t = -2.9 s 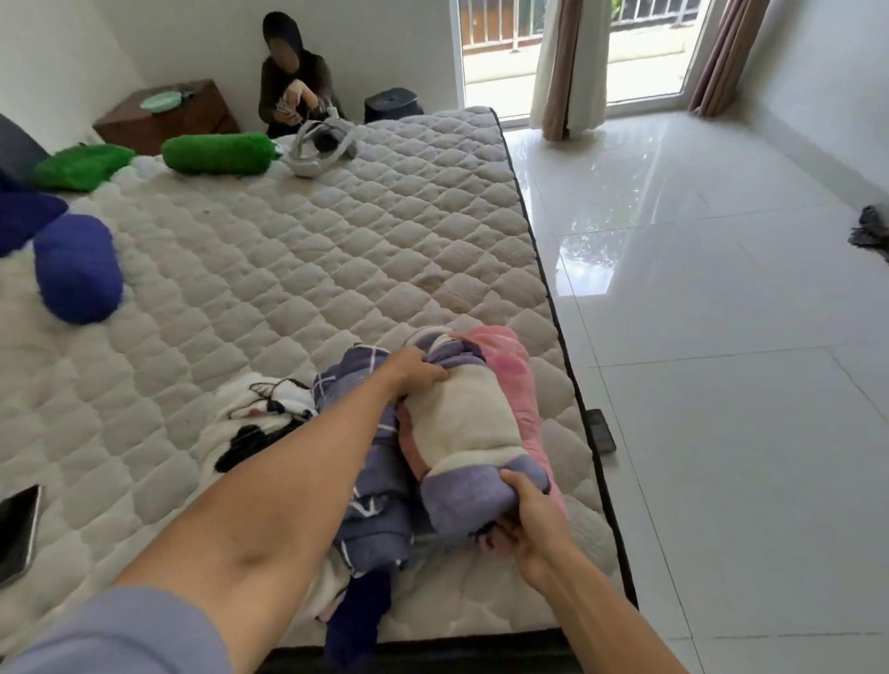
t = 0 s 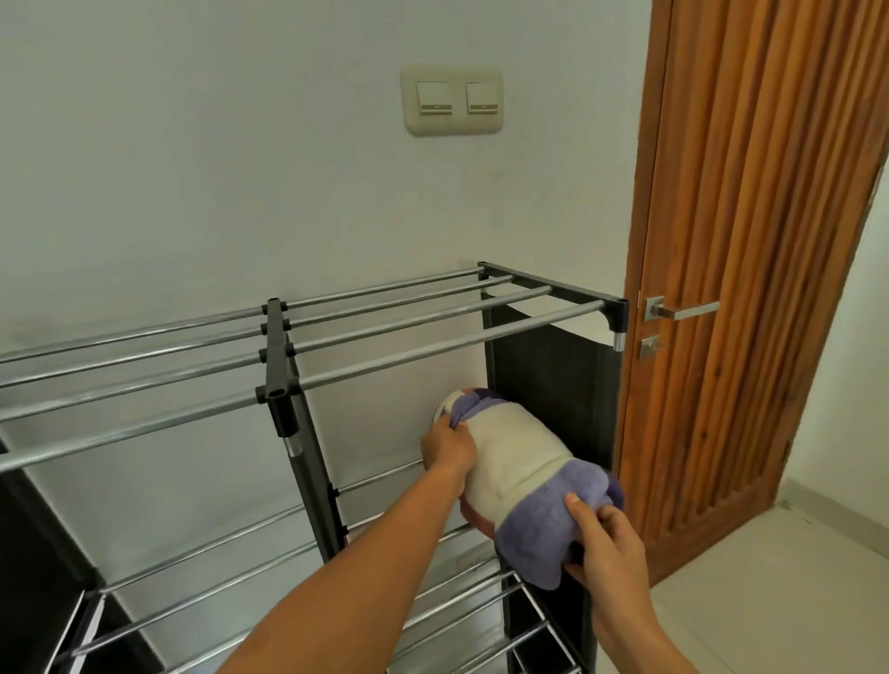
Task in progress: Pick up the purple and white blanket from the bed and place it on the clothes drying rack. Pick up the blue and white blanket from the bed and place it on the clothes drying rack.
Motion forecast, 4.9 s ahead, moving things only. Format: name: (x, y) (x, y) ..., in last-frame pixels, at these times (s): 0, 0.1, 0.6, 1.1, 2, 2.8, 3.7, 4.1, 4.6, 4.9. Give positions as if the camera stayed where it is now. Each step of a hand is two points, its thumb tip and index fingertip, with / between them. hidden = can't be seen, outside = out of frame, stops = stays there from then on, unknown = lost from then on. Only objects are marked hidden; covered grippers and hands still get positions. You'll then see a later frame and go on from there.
purple and white rolled blanket: (517, 475) (516, 472) (521, 460) hidden hidden hidden hidden (544, 428) stops
left hand: (458, 417)/(455, 412) (453, 418)/(452, 413) (556, 454)/(519, 415) unknown
right hand: (574, 518)/(578, 498) (596, 486)/(562, 552) (620, 559)/(613, 555) unknown

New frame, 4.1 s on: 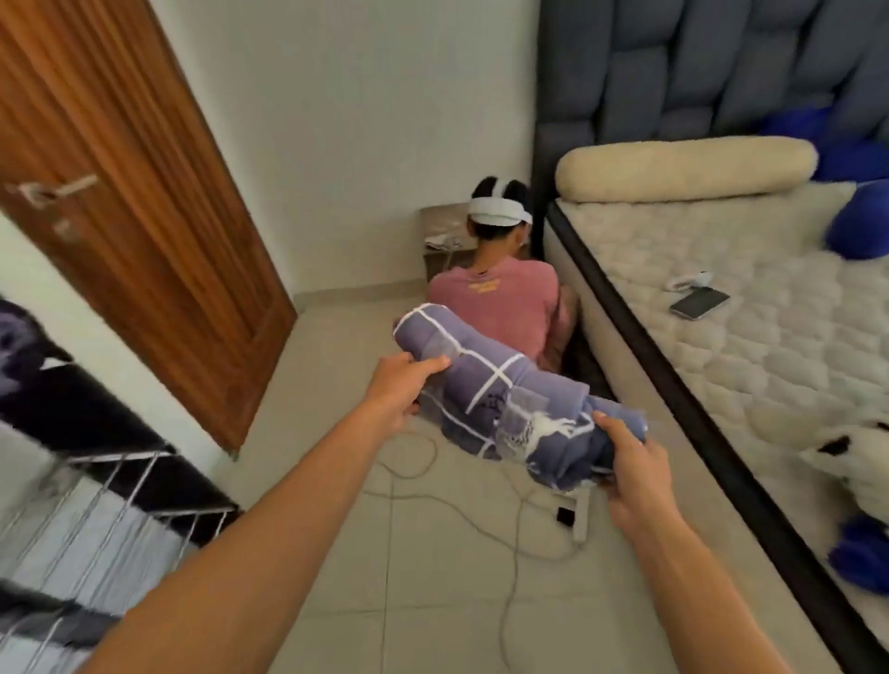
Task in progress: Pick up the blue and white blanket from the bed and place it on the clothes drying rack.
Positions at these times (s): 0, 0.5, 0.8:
blue and white checked rolled blanket: (511, 400) (51, 437) outside
left hand: (451, 358)/(442, 364) outside outside
right hand: (592, 414)/(592, 416) (161, 410)/(184, 402) (22, 384)/(60, 366)

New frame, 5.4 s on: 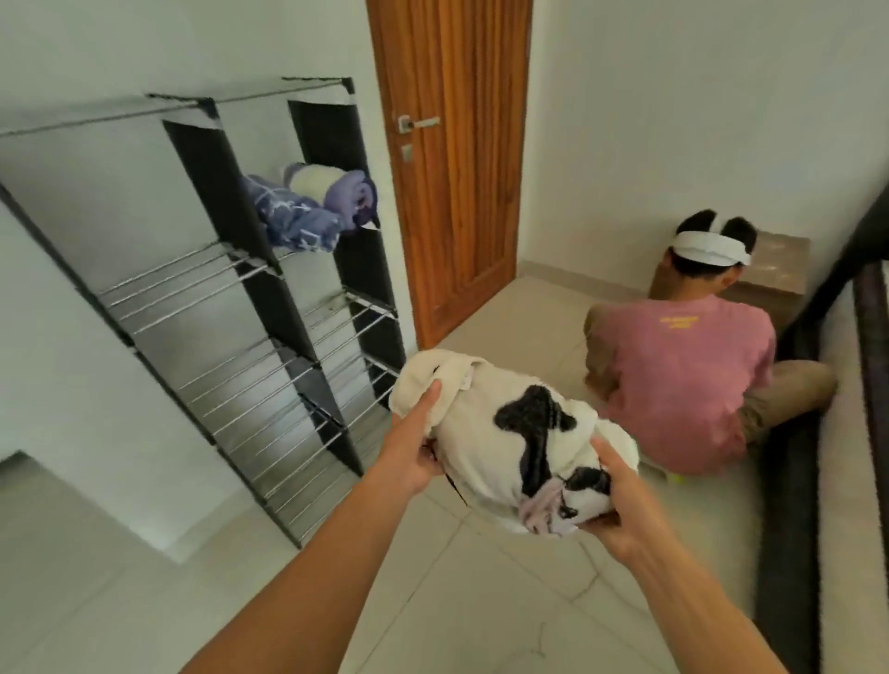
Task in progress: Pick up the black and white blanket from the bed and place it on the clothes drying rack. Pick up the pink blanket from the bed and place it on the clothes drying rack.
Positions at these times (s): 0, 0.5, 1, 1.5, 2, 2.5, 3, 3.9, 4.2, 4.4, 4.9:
black and white rolled blanket: (511, 442) (315, 329) (228, 263) (220, 254) (214, 252) (204, 242) hidden hidden hidden hidden hidden
left hand: (447, 378)/(440, 391) (244, 284)/(241, 305) (162, 208)/(157, 235) (170, 212)/(159, 227) (177, 214)/(163, 225) (205, 209)/(196, 200) (467, 393)/(464, 395) outside outside outside outside
right hand: (584, 436)/(566, 443) (356, 319)/(358, 312) (254, 260)/(262, 266) (227, 233)/(235, 237) (211, 218)/(223, 234) (258, 262)/(268, 254) (532, 428)/(533, 422) outside unknown

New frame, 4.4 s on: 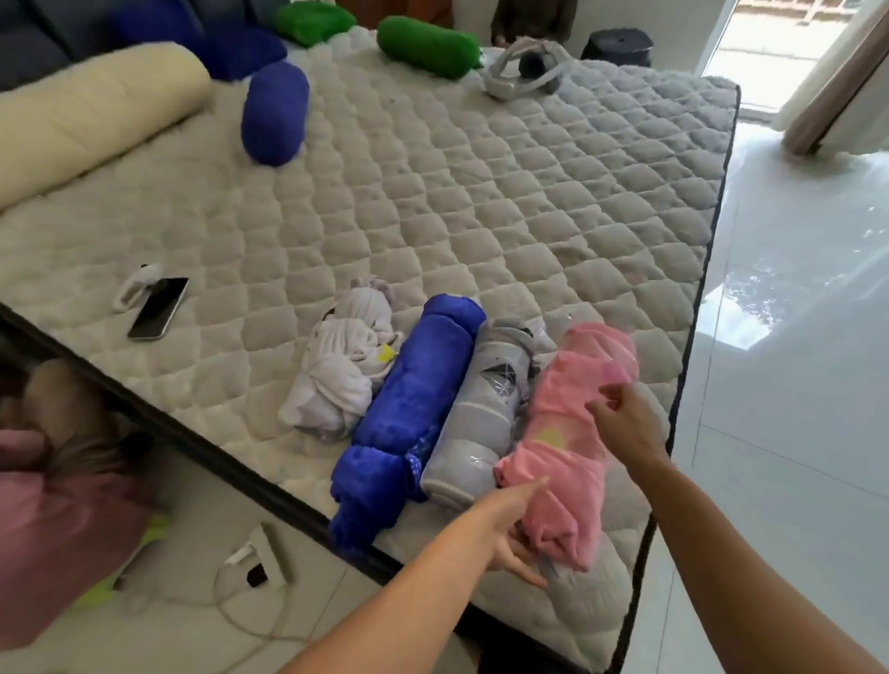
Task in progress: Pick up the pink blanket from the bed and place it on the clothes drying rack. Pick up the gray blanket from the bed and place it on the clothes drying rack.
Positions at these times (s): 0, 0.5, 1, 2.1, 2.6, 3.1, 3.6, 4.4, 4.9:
left hand: (559, 478)/(528, 510) (559, 468)/(528, 485) (539, 506)/(522, 498) unknown
right hand: (588, 402)/(595, 391) (569, 345)/(613, 322) (587, 343)/(615, 365) unknown

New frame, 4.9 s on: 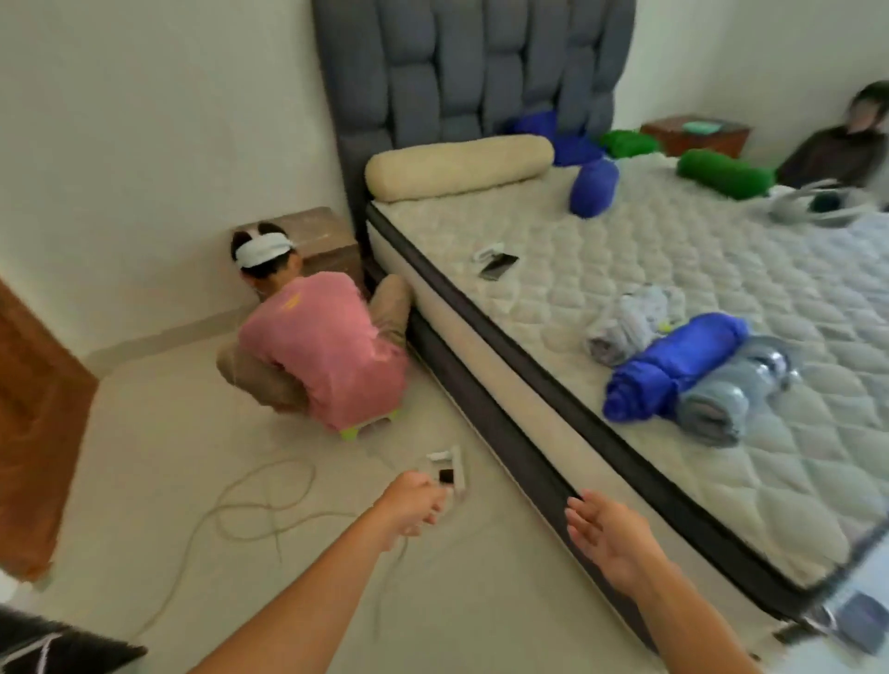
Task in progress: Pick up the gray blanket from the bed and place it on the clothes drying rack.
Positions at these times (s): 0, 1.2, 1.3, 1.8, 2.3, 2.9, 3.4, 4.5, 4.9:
gray rolled blanket: (736, 389) (736, 389) (738, 388) (734, 400) (652, 439) (356, 458) (117, 500) outside outside
left hand: (448, 491)/(445, 497) (731, 383)/(697, 406) (728, 385)/(696, 407) (716, 387)/(685, 410) (605, 400)/(583, 422) (267, 481)/(230, 510) (49, 503)/(67, 525) outside outside
right hand: (579, 497)/(570, 494) (778, 363)/(787, 368) (776, 349)/(789, 350) (771, 342)/(783, 354) (703, 394)/(720, 418) (407, 407)/(418, 424) (161, 435)/(182, 449) outside outside

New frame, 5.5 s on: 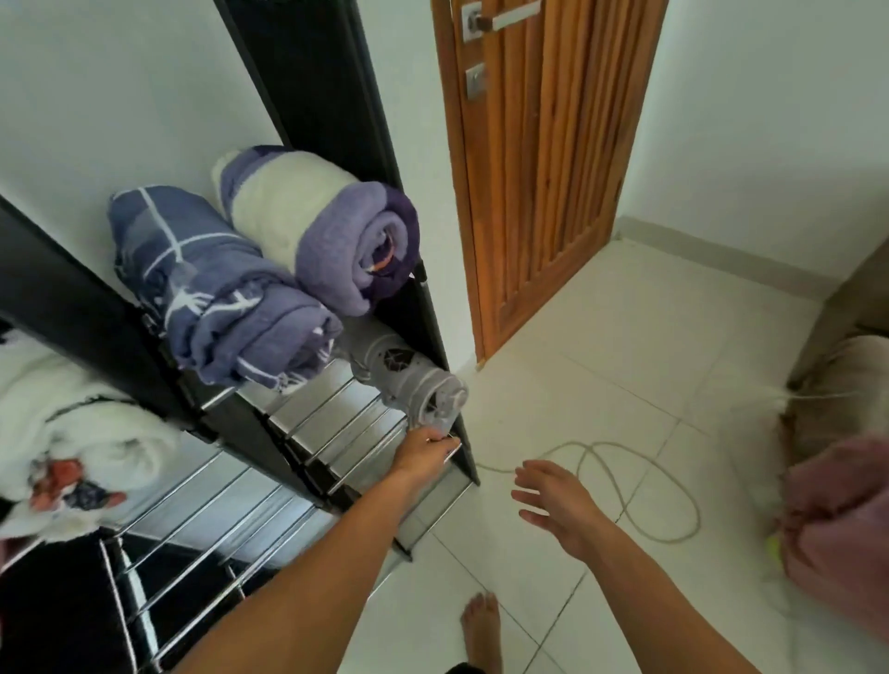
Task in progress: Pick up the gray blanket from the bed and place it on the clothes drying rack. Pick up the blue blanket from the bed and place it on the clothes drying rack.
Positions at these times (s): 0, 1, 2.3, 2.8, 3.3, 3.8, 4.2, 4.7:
royal blue rolled blanket: hidden hidden hidden hidden hidden outside outside (429, 501)

